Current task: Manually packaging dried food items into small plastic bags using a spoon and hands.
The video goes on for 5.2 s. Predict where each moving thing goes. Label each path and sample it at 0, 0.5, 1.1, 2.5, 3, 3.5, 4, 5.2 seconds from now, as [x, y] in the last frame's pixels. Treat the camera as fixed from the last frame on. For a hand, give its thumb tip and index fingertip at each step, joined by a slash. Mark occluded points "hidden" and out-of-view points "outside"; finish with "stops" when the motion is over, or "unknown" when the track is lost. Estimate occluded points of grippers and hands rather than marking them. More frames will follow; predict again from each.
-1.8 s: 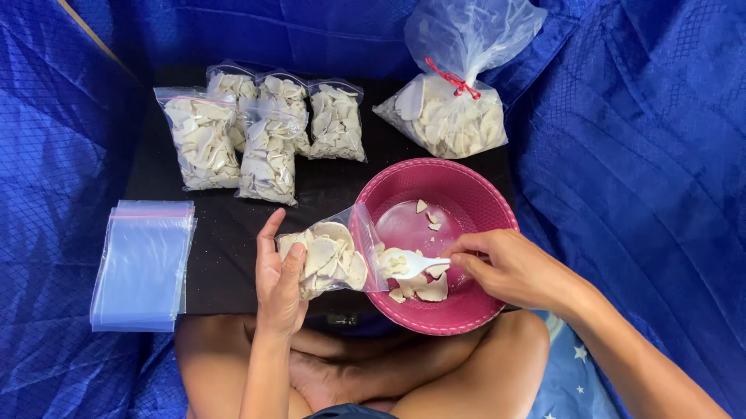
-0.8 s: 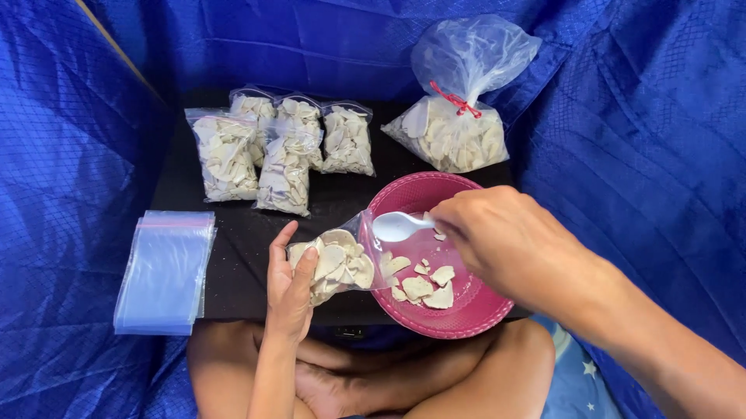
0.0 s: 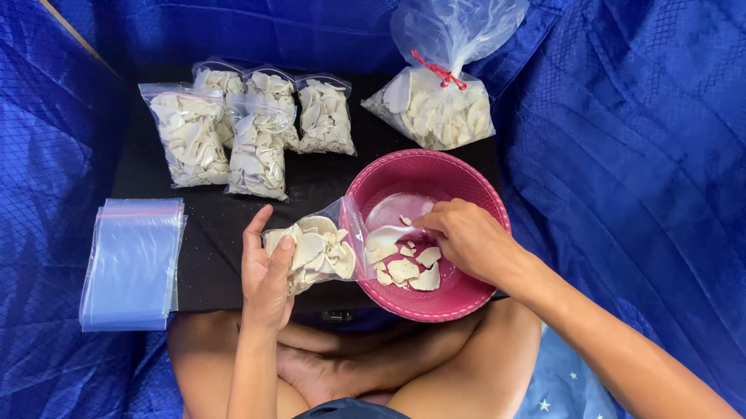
white plastic spoon: [408, 230] [419, 222] [406, 204] [425, 237] [383, 220] [403, 231] [420, 271] [417, 265]
right hand: [439, 232]/[426, 235] [458, 223]/[440, 225] [437, 224]/[424, 204] [459, 240]/[442, 244] [410, 234]/[398, 239] [436, 241]/[417, 234] [450, 270]/[439, 278] [439, 267]/[434, 276]

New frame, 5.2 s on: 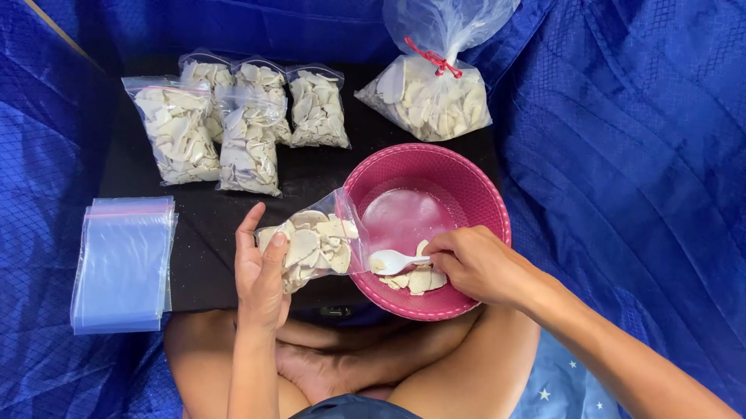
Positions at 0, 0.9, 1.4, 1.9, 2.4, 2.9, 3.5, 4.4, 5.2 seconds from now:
white plastic spoon: [414, 260] [406, 254] [420, 212] [414, 212] [430, 217] [429, 275] [419, 224] [412, 257] [428, 241]
right hand: [436, 261]/[431, 270] [433, 257]/[420, 262] [463, 218]/[443, 220] [450, 212]/[434, 212] [466, 226]/[445, 220] [453, 274]/[450, 286] [458, 228]/[442, 231] [446, 265]/[429, 262] [474, 242]/[454, 248]

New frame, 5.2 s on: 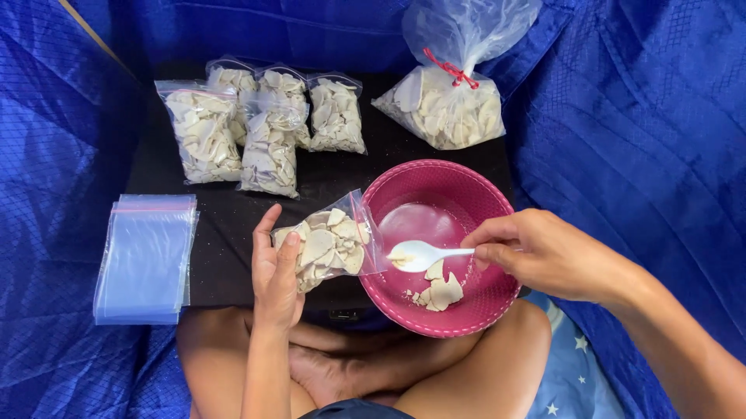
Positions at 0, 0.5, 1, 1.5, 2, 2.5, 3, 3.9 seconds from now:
white plastic spoon: [441, 253] [397, 210] [440, 262] [439, 281] [427, 277] [421, 226] [431, 258] [438, 270]
right hand: [487, 256]/[467, 260] [423, 229]/[410, 217] [476, 253]/[465, 259] [466, 272]/[462, 282] [458, 272]/[452, 284] [469, 236]/[446, 226] [459, 261]/[454, 264] [476, 272]/[459, 280]

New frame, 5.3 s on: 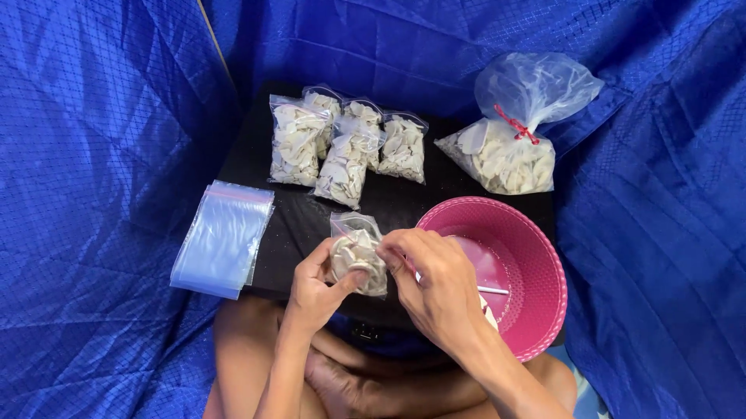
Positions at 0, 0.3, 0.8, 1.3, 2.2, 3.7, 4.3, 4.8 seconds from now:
small zip bag of dried chips: [357, 255] [337, 240] [340, 243] [340, 237] [347, 239] [338, 233] [365, 243] [379, 248]
left hand: [366, 280]/[357, 244] [345, 257]/[332, 226] [357, 258]/[340, 233] [359, 248]/[341, 227] [365, 248]/[343, 225] [358, 248]/[340, 218] [389, 267]/[376, 246] [361, 245]/[357, 240]
right hand: [385, 262]/[383, 253] [368, 332]/[359, 314] [397, 278]/[386, 270] [398, 269]/[389, 262] [400, 267]/[392, 261] [402, 265]/[393, 259] [359, 289]/[377, 240] [378, 285]/[382, 248]

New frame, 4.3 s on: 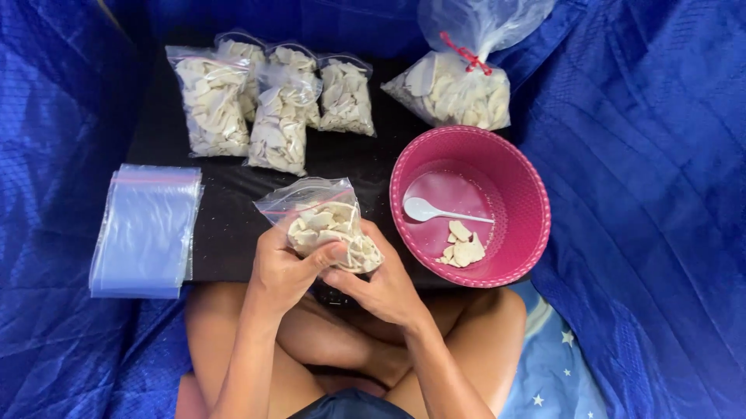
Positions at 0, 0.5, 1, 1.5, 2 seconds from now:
small zip bag of dried chips: [324, 227] [339, 230] [335, 235] [429, 255] [614, 352]
left hand: [354, 250]/[337, 227] [315, 234]/[311, 228] [307, 235]/[302, 220] [428, 237]/[435, 214] [637, 348]/[643, 332]
right hand: [325, 278]/[337, 220] [346, 269]/[345, 227] [347, 267]/[349, 223] [539, 290]/[546, 244] [707, 356]/[666, 365]

